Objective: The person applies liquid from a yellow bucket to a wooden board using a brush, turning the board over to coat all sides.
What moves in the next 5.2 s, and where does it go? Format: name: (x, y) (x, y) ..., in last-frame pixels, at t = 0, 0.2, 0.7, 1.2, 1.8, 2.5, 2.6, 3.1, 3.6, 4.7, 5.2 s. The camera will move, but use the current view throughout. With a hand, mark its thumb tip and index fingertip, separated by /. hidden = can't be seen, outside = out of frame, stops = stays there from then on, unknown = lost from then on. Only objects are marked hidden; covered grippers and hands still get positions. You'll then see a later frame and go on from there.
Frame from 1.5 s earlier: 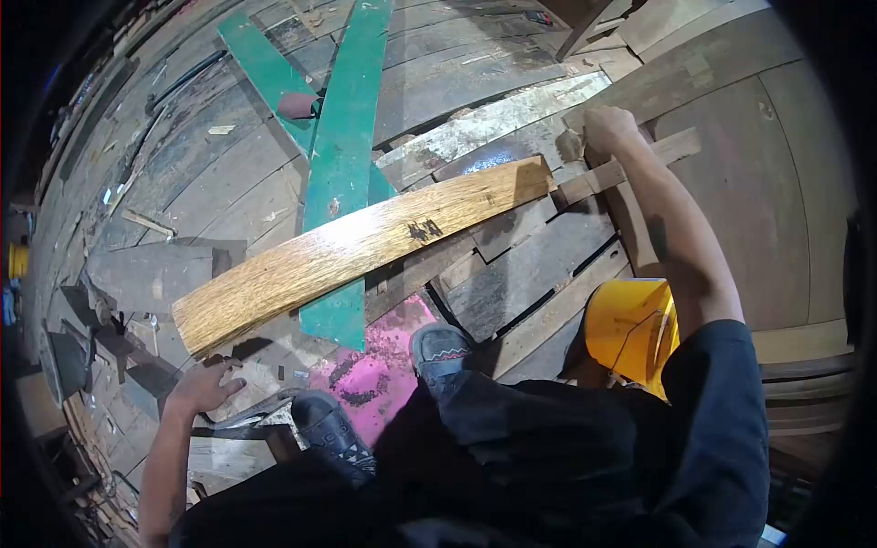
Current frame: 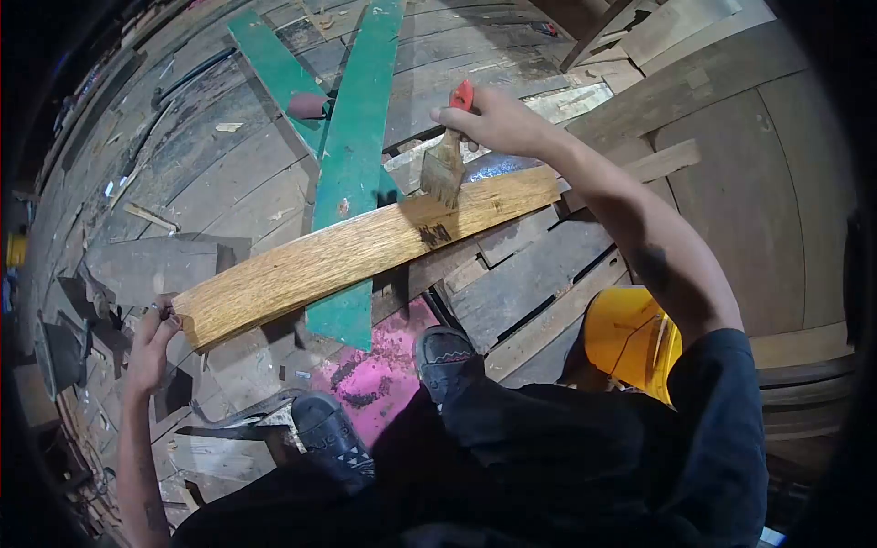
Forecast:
wooden board: (370, 244) (369, 243) (367, 263) (375, 262) (372, 264) (381, 262) (380, 264) (362, 268) (351, 264) (355, 256) (377, 254)
paintbrush with red-tipped handle: (449, 144) (468, 133) (430, 194) (467, 186) (571, 189) (534, 177) (584, 171) (548, 186) (318, 242) (380, 248) (580, 192)
left hand: (173, 320)/(180, 304) (168, 322)/(168, 293) (176, 357)/(171, 324) (169, 353)/(168, 325) (186, 363)/(185, 335) (196, 373)/(188, 351) (192, 377)/(186, 354) (201, 376)/(193, 356) (206, 380)/(200, 362) (204, 373)/(197, 357) (149, 312)/(168, 312)
right hand: (433, 114)/(461, 130) (448, 92)/(474, 113) (402, 163)/(439, 166) (465, 148)/(491, 171) (566, 168)/(575, 172) (538, 145)/(538, 162) (587, 148)/(593, 169) (538, 175)/(546, 173) (289, 265)/(329, 251) (397, 227)/(400, 236) (590, 171)/(588, 181)

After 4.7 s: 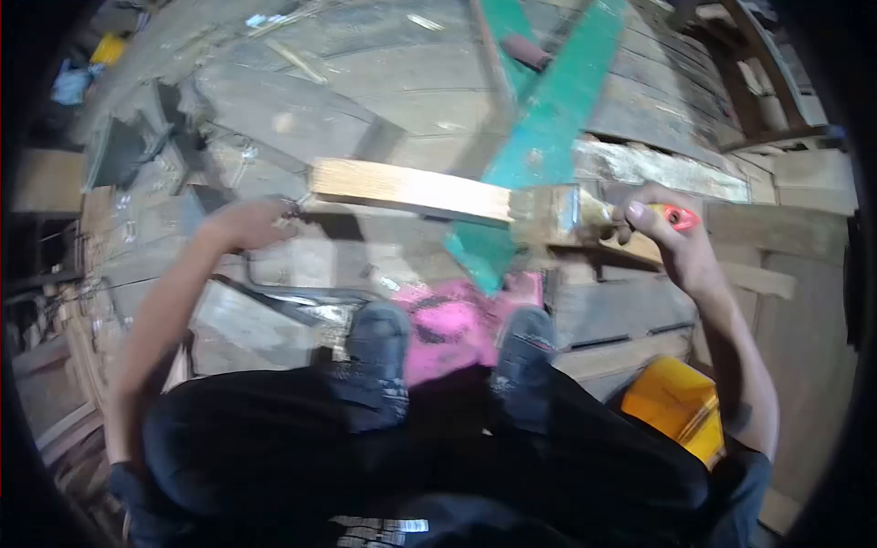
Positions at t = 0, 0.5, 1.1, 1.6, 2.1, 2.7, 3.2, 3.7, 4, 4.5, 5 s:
wooden board: (482, 203) (521, 213) (539, 217) (548, 219) (521, 215) (517, 214) (512, 212) (547, 220) (552, 219) (545, 254) (533, 265)
paintbrush with red-tipped handle: (600, 216) (708, 266) (722, 266) (703, 235) (592, 204) (246, 124) (556, 180) (694, 246) (715, 259) (722, 271) (674, 270)
left hand: (294, 231)/(290, 212) (274, 138)/(288, 152) (304, 161)/(316, 134) (311, 158)/(323, 135) (301, 149)/(325, 139) (252, 181)/(272, 154) (303, 159)/(327, 139) (317, 177)/(338, 138) (319, 182)/(339, 137) (316, 257)/(321, 164) (306, 271)/(333, 197)
right hand: (631, 210)/(620, 218) (725, 254)/(717, 261) (728, 255)/(729, 266) (697, 213)/(706, 223) (572, 181)/(583, 170) (195, 135)/(250, 104) (571, 146)/(582, 166) (710, 226)/(709, 235) (727, 242)/(728, 256) (731, 253)/(737, 265) (675, 258)/(677, 262)

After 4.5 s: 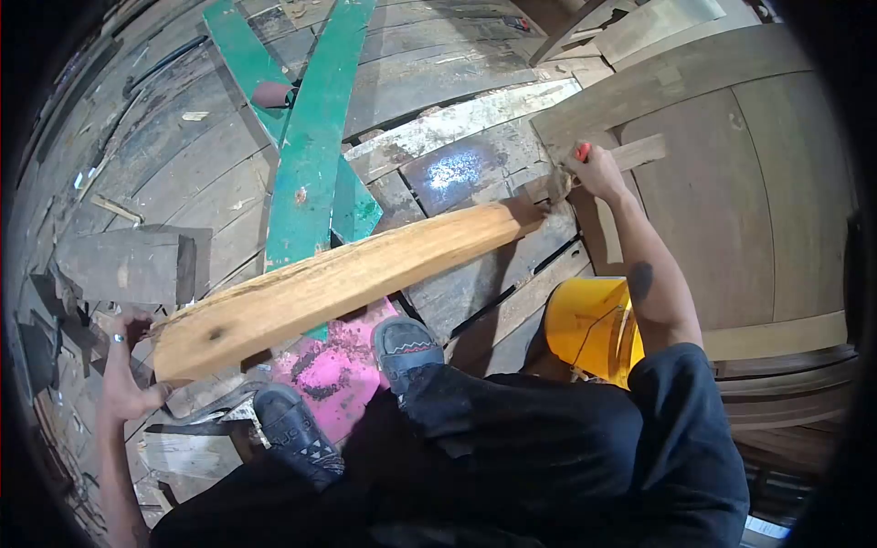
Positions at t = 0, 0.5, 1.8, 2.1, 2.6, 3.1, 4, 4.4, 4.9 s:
wooden board: (349, 278) (342, 295) (296, 299) (242, 338) (256, 330) (250, 330) (259, 323) (308, 302) (326, 298)
paintbrush with red-tipped handle: (567, 175) (509, 207) (168, 377) (273, 323) (434, 246) (328, 299) (421, 241) (523, 209) (558, 203)
left hand: (169, 389)/(142, 313) (178, 399)/(157, 337) (172, 396)/(145, 324) (174, 396)/(149, 331) (163, 367)/(157, 332) (160, 361)/(158, 337) (165, 364)/(159, 328) (171, 363)/(159, 326) (171, 370)/(156, 331)
right hand: (566, 154)/(581, 160) (502, 197)/(509, 197) (175, 405)/(168, 373) (291, 339)/(289, 316) (450, 243)/(460, 231) (318, 316)/(329, 286) (434, 239)/(434, 235) (532, 208)/(530, 206) (560, 204)/(557, 196)

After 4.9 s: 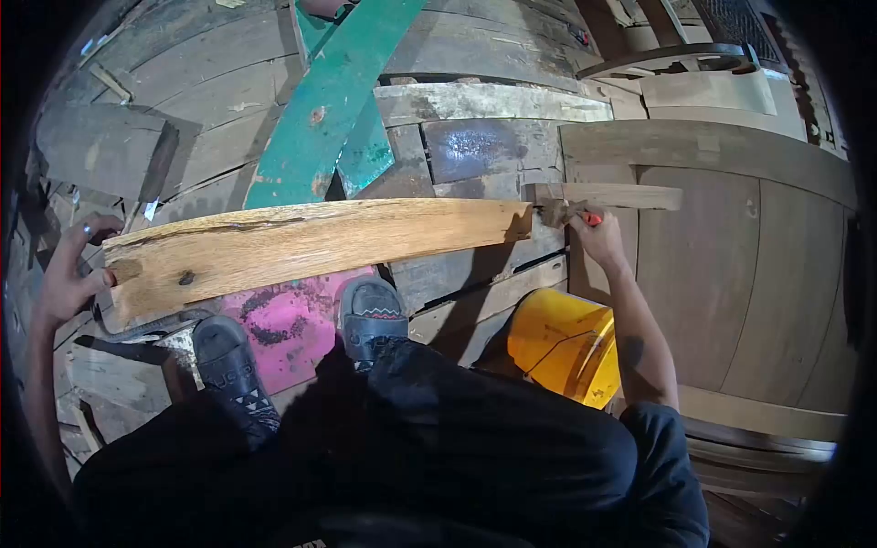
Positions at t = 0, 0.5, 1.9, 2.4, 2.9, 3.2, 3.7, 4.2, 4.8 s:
wooden board: (329, 238) (331, 241) (275, 244) (215, 262) (168, 296) (168, 296) (118, 260) (186, 274) (297, 244)
paintbrush with red-tipped handle: (569, 215) (546, 213) (514, 208) (266, 276) (95, 299) (217, 276) (106, 334) (358, 217) (542, 213)
left hand: (114, 282)/(109, 229) (110, 268)/(106, 227) (96, 280)/(102, 258) (101, 273)/(104, 256) (98, 279)/(105, 259) (96, 287)/(105, 265) (90, 266)/(109, 262) (100, 272)/(111, 258) (96, 261)/(99, 245)
right hand: (571, 216)/(570, 208) (547, 221)/(550, 220) (525, 202)/(520, 204) (276, 286)/(258, 262) (102, 329)/(99, 294) (238, 302)/(231, 288) (118, 364)/(106, 347) (378, 232)/(374, 218) (549, 216)/(542, 213)

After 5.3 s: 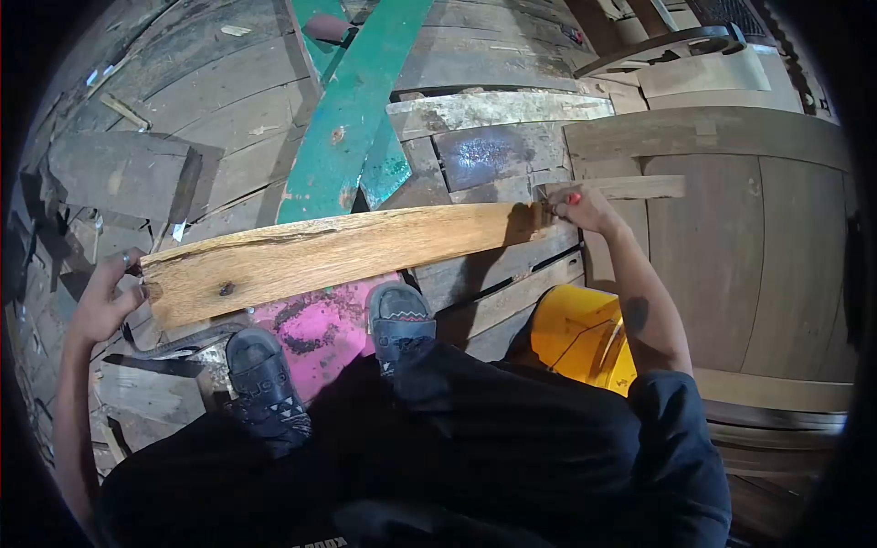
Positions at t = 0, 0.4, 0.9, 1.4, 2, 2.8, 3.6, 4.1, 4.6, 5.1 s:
wooden board: (349, 248) (361, 242) (323, 235) (259, 244) (295, 241) (304, 232) (369, 234) (294, 243) (300, 245) (294, 240)
paintbrush with red-tipped handle: (554, 205) (559, 172) (590, 215) (476, 212) (90, 208) (485, 211) (590, 225) (539, 208) (308, 192) (210, 144)
left hand: (140, 295)/(141, 271) (132, 288)/(130, 252) (131, 264)/(130, 219) (132, 270)/(133, 224) (127, 276)/(135, 227) (118, 263)/(135, 217) (126, 267)/(141, 214) (130, 260)/(146, 211) stops
right hand: (558, 207)/(554, 199) (561, 162)/(560, 165) (583, 204)/(590, 209) (462, 213)/(474, 214) (102, 237)/(138, 199) (520, 200)/(512, 201) (596, 219)/(595, 223) (533, 197)/(542, 197) (281, 165)/(321, 157) (200, 114)/(232, 138)

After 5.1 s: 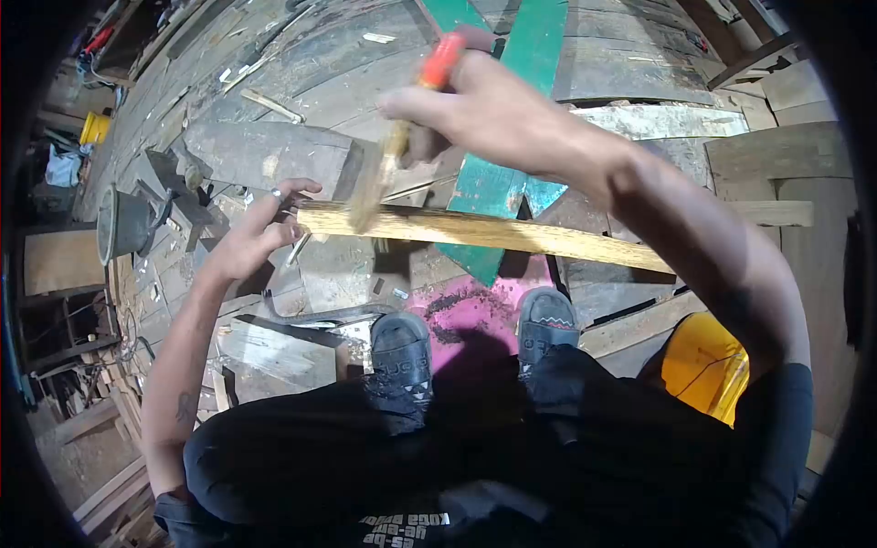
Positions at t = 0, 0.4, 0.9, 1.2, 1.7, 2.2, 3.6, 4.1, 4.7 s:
wooden board: (480, 230) (489, 233) (512, 236) (510, 247) (492, 232) (491, 225) (479, 245) (475, 227) (487, 226)
paintbrush with red-tipped handle: (397, 137) (638, 182) (714, 243) (718, 250) (679, 243) (518, 219) (359, 190) (507, 204) hidden
left hand: (298, 232)/(314, 188) (295, 235)/(314, 191) (307, 228)/(318, 179) (303, 252)/(304, 180) (307, 240)/(325, 179) (310, 236)/(318, 161) (321, 241)/(320, 159) (321, 242)/(322, 161) (320, 238)/(327, 170)
right hand: (389, 109)/(417, 134) (636, 153)/(641, 172) (704, 219)/(712, 217) (710, 227)/(719, 231) (673, 238)/(685, 241) (504, 223)/(509, 205) (369, 217)/(371, 182) (538, 225)/(538, 202) (785, 262)/(787, 260)

